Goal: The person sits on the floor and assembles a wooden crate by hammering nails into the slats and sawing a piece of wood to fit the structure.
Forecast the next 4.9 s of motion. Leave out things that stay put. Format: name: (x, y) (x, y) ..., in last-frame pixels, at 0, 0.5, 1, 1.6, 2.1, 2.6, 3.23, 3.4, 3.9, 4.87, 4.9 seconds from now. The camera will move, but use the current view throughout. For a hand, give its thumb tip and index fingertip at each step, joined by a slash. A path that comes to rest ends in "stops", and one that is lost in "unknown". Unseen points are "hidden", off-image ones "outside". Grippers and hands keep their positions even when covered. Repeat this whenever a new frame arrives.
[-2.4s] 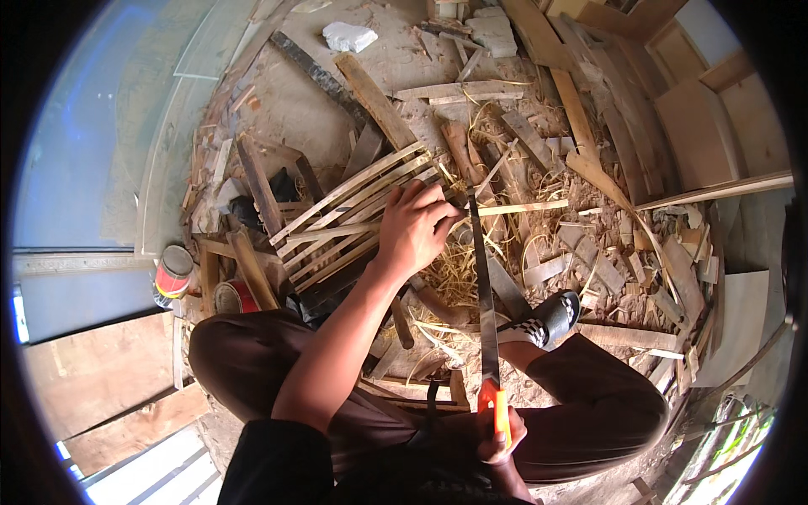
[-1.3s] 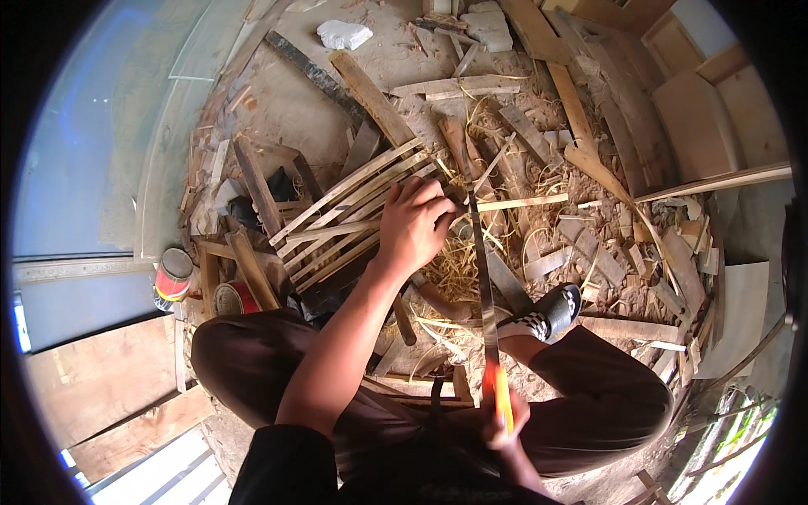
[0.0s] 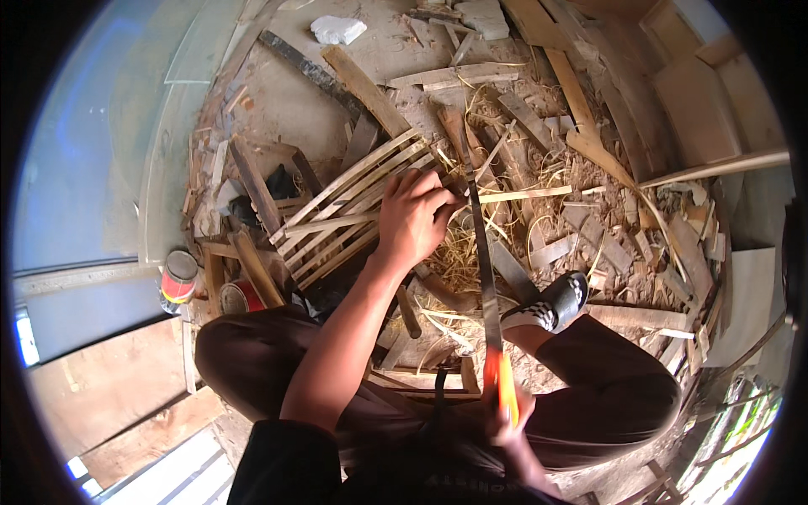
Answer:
hand saw with orange handle: (490, 300) (487, 224) (488, 288) (487, 248) (484, 303) (629, 257) (519, 236) (507, 232) (489, 233) (492, 253) (492, 247)
thin pale wooden strip: (460, 202) (463, 198) (462, 200) (463, 202) (461, 174) (454, 181) (461, 192) (462, 189) (457, 190) stops
left hand: (448, 204)/(450, 202) (453, 206)/(454, 204) (449, 205)/(449, 203) (454, 203)/(452, 201) (453, 189)/(455, 184) (450, 189)/(453, 177) (460, 193)/(460, 187) (458, 191)/(455, 185) (438, 174)/(440, 155) (449, 204)/(459, 200) (448, 204)/(458, 200)
right hand: (500, 400)/(491, 375) (507, 337)/(493, 339) (491, 386)/(485, 375) (504, 366)/(487, 363) (467, 406)/(477, 396) (615, 399)/(580, 372) (545, 339)/(516, 335) (535, 337)/(509, 338) (523, 337)/(501, 339) (510, 361)/(493, 359) (511, 357)/(493, 358)

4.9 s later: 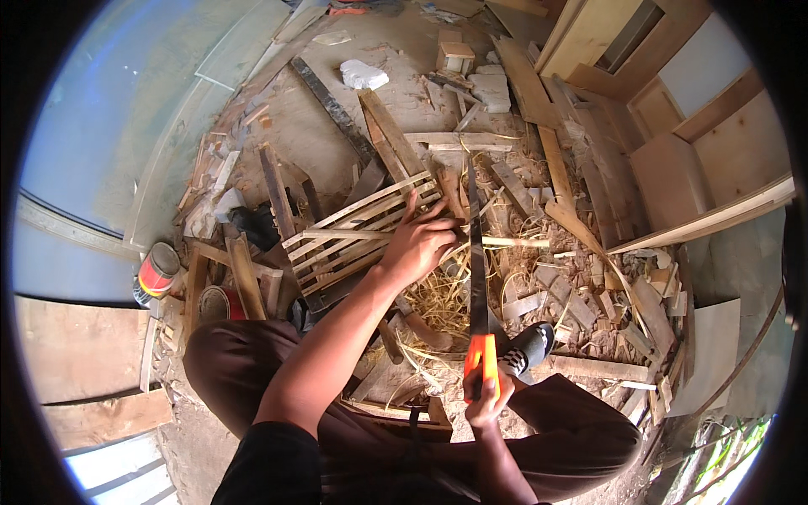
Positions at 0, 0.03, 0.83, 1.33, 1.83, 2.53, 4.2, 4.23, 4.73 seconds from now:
hand saw with orange handle: (478, 288) (479, 283) (477, 259) (477, 286) (475, 300) (475, 304) (476, 286) (476, 295) (487, 284)
thin pale wooden strip: (452, 239) (452, 238) (459, 241) (452, 259) (455, 250) (454, 227) (456, 236) (455, 236) (457, 257)
right hand: (491, 380)/(471, 385) (492, 377)/(472, 384) (486, 358)/(469, 364) (491, 379)/(469, 381) (480, 396)/(460, 399) (487, 400)/(468, 406) (489, 375)/(467, 390) (488, 382)/(466, 395) (509, 369)/(475, 376)

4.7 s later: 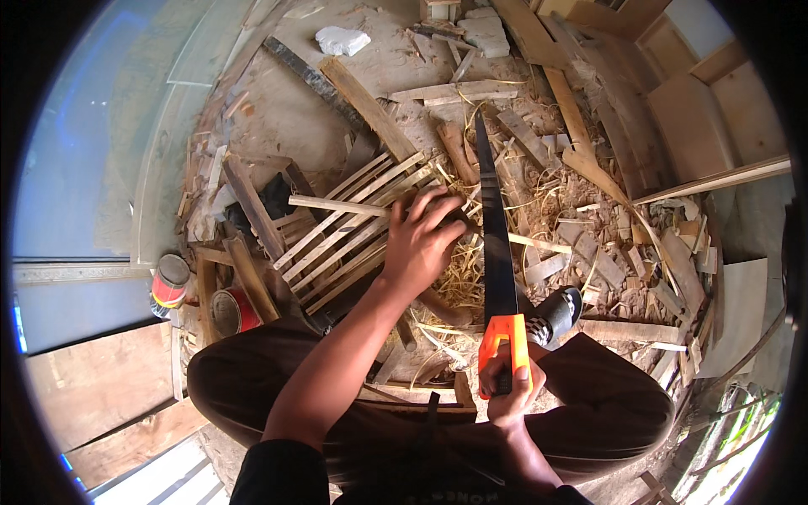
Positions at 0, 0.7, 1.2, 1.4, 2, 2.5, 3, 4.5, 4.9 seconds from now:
hand saw with orange handle: (497, 263) (506, 249) (489, 276) (491, 297) (502, 255) (502, 272) (492, 301) (503, 276) (495, 272)
thin pale wooden strip: (462, 229) (463, 201) (464, 201) (465, 201) (463, 213) (465, 193) (463, 195) (465, 207) (462, 200)
slatted wooden crate: (346, 240) (342, 225) stops
left hand: (447, 229)/(457, 227) (461, 204)/(461, 195) (462, 204)/(460, 197) (457, 203)/(459, 196) (456, 211)/(463, 204) (456, 195)/(456, 190) (454, 198)/(453, 192) (464, 207)/(463, 203) (462, 205)/(461, 198)
right hand: (526, 366)/(490, 367) (512, 365)/(488, 363) (503, 390)/(481, 390) (505, 410)/(481, 409) (540, 367)/(500, 382) (527, 378)/(494, 384) (513, 415)/(487, 420) (521, 379)/(493, 393) (523, 374)/(488, 391)

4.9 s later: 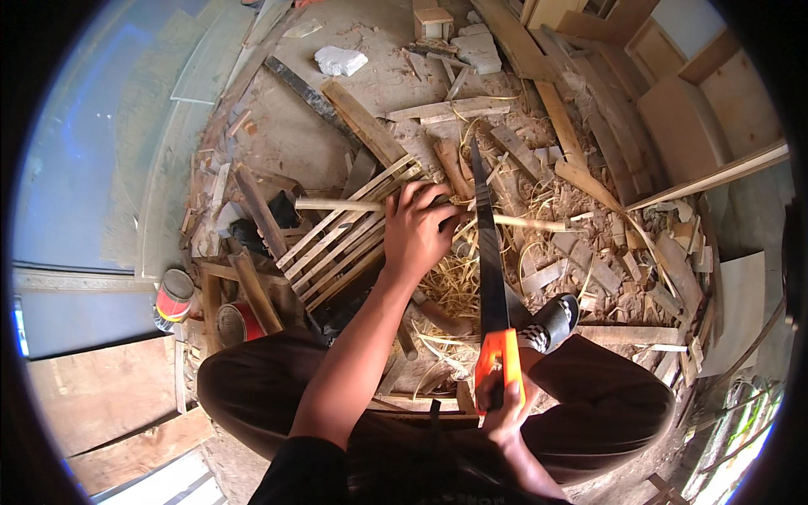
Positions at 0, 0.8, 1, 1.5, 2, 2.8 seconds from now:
hand saw with orange handle: (491, 280) (491, 282) (493, 257) (494, 257) (503, 284) (494, 290)
right hand: (521, 375)/(489, 394) (514, 387)/(487, 403) (529, 352)/(494, 371) (529, 350)/(496, 369) (535, 379)/(499, 388) (518, 387)/(488, 400)

